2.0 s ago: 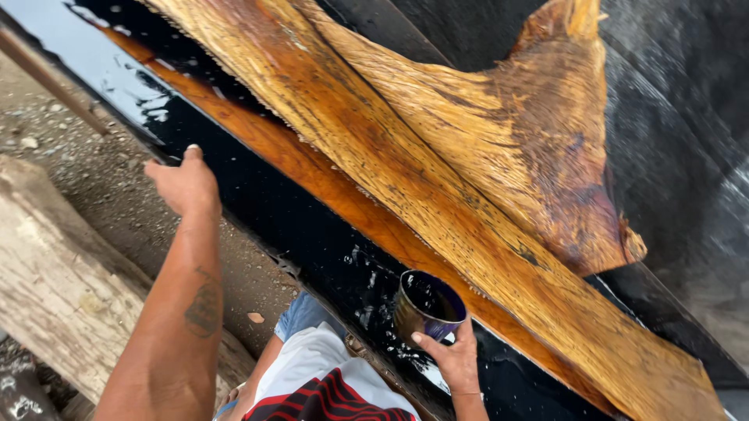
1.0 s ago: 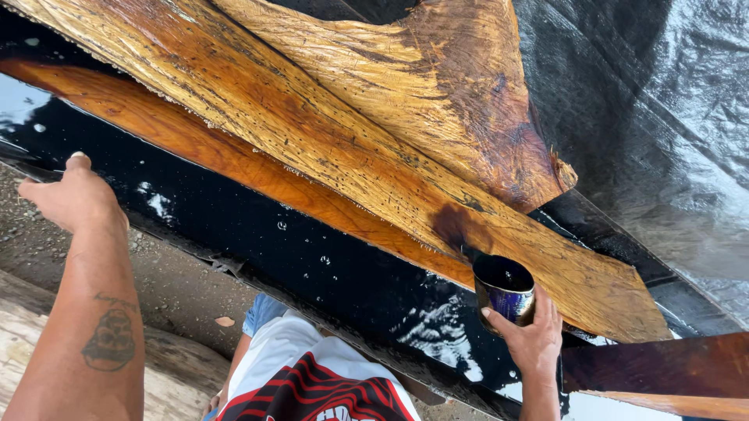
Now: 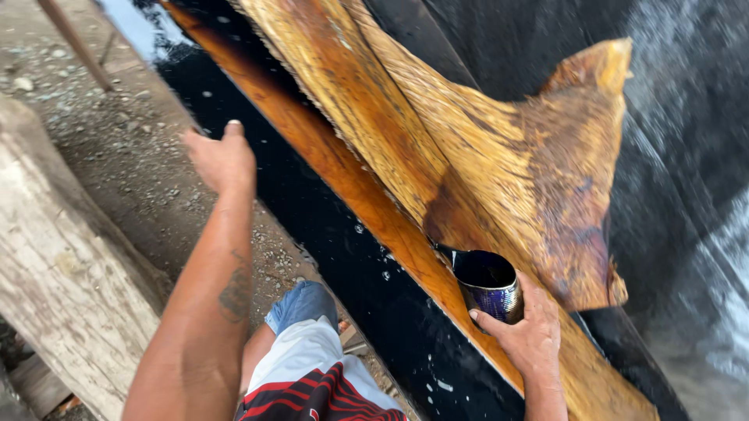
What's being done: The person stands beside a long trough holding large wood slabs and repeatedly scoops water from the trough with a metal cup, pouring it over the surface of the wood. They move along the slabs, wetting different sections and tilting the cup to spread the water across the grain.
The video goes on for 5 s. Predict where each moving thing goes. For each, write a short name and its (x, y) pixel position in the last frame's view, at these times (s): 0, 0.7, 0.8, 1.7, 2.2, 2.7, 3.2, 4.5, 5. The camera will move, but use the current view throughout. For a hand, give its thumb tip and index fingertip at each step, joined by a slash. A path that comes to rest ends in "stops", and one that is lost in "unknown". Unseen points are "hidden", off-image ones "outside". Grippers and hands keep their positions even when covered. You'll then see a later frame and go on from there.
blue metal cup: (489, 288) (374, 126) (364, 107) (406, 207) (415, 311) (398, 278) (399, 195) (361, 102) (338, 56)
left hand: (236, 121)/(189, 126) (220, 118)/(175, 128) (220, 115)/(178, 126) (230, 104)/(192, 118) (240, 107)/(203, 118) (236, 111)/(200, 125) (232, 111)/(193, 124) (228, 99)/(193, 114) (229, 94)/(196, 108)
right hand: (476, 316)/(517, 273) (363, 152)/(389, 100) (353, 133)/(375, 82) (392, 230)/(429, 197) (408, 327)/(427, 293) (385, 299)/(417, 264) (380, 215)/(428, 182) (346, 121)/(385, 79) (325, 76)/(356, 39)

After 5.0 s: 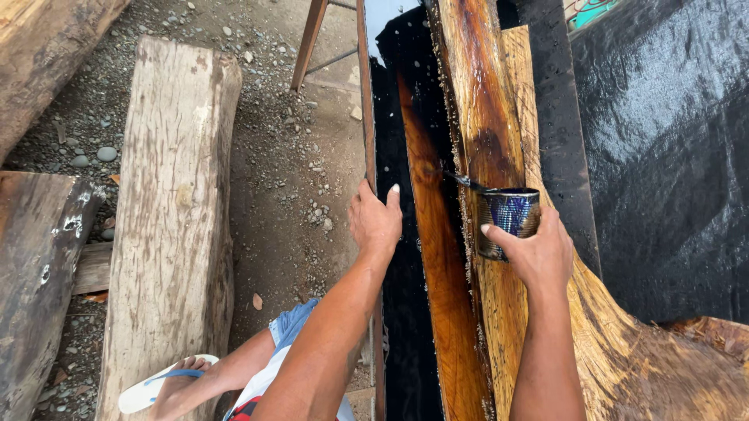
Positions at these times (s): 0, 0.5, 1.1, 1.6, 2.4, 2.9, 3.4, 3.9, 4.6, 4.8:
blue metal cup: (508, 221) (509, 178) (512, 253) (511, 409) outside (448, 393) (523, 219) (514, 114) (487, 3) outside
left hand: (396, 189)/(362, 180) (400, 187)/(366, 179) (397, 193)/(364, 185) (394, 201)/(360, 193) (406, 209)/(372, 196) (416, 206)/(387, 194) (383, 105)/(348, 97) outside outside outside
right hand: (488, 231)/(531, 216) (488, 187)/(533, 165) (494, 261)/(536, 237) (490, 418)/(537, 404) outside (429, 415)/(476, 395) (498, 230)/(549, 226) (494, 116)/(543, 124) (469, 12)/(516, 1) outside

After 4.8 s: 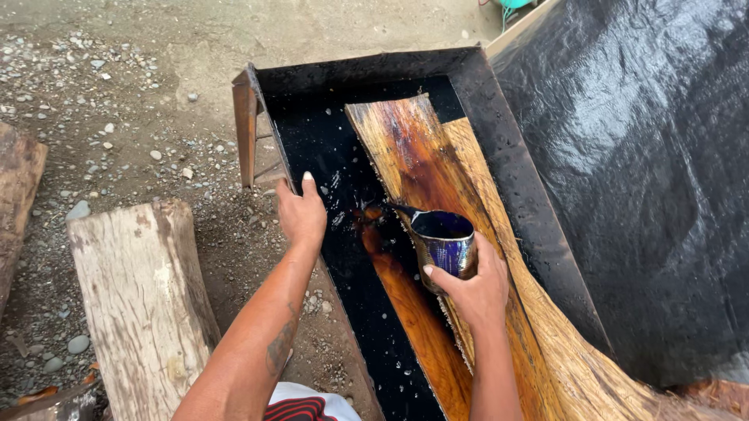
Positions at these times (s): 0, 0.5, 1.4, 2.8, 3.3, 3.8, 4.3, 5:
blue metal cup: (445, 247) (418, 194) (444, 160) (537, 265) (549, 281) outside outside outside
left hand: (307, 172)/(280, 175) (307, 169)/(275, 172) (310, 168)/(290, 169) (318, 177)/(299, 178) (320, 181)/(300, 182) (348, 261)/(299, 253) (360, 299)/(323, 290) (355, 301)/(325, 292)
right hand: (431, 271)/(473, 233) (405, 216)/(444, 175) (428, 178)/(467, 141) (521, 273)/(555, 257) (534, 288)/(571, 270) outside outside outside

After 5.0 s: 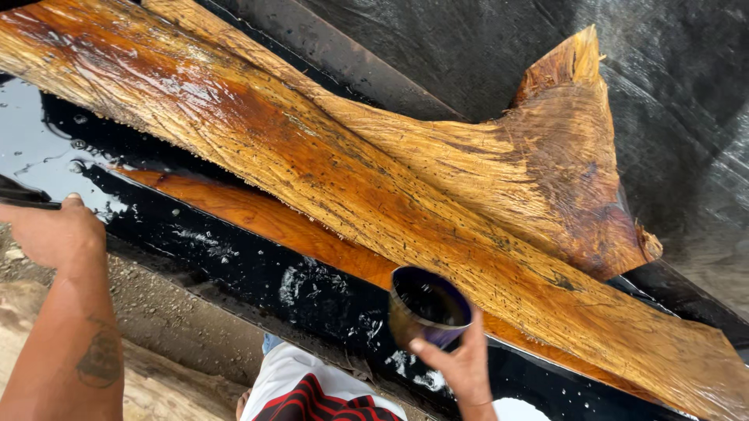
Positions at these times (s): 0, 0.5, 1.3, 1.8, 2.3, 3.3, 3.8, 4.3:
blue metal cup: (427, 310) (534, 192) (528, 140) (452, 123) (361, 83) outside outside (359, 84)
left hand: (74, 193)/outside (82, 191)/(58, 211) (73, 178)/(60, 210) (71, 192)/outside (74, 187)/outside (68, 172)/outside (71, 180)/outside (78, 195)/outside
right hand: (415, 342)/(451, 293) (515, 200)/(561, 180) (515, 151)/(551, 128) (441, 138)/(470, 103) (355, 99)/(376, 60) outside (237, 3)/outside (355, 101)/(368, 59)

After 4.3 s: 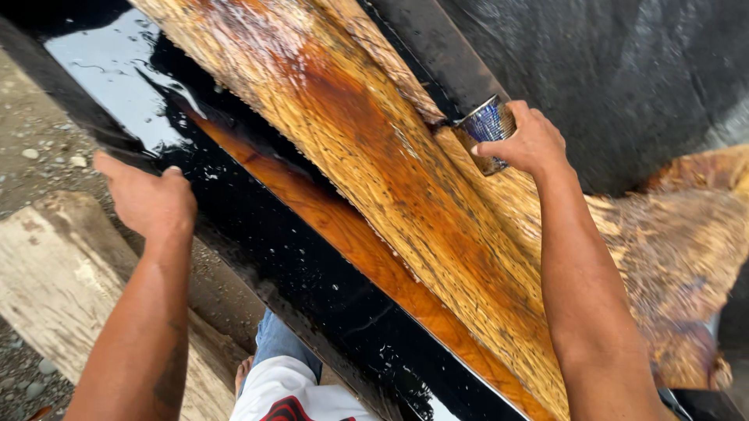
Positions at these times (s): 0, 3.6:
blue metal cup: (487, 134) outside
left hand: (173, 172)/(101, 153) (172, 192)/(132, 196)
right hand: (478, 153)/(506, 109) outside

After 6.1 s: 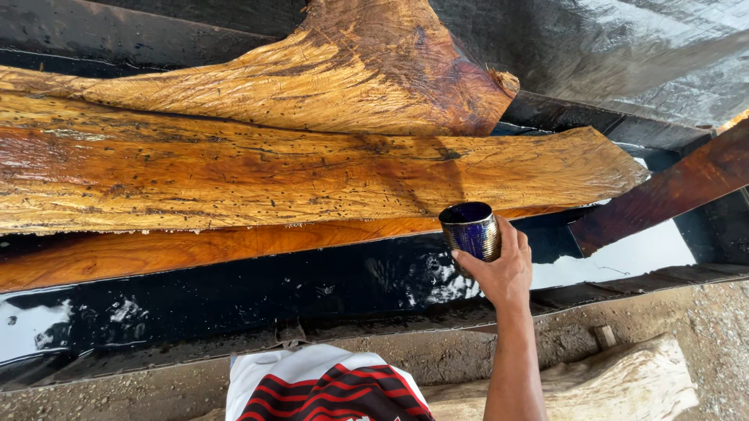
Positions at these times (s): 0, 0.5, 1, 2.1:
blue metal cup: (470, 235) (435, 235) (327, 226) (240, 221)
right hand: (456, 255)/(497, 215) (423, 260)/(459, 211) (329, 261)/(343, 194) (247, 260)/(253, 184)

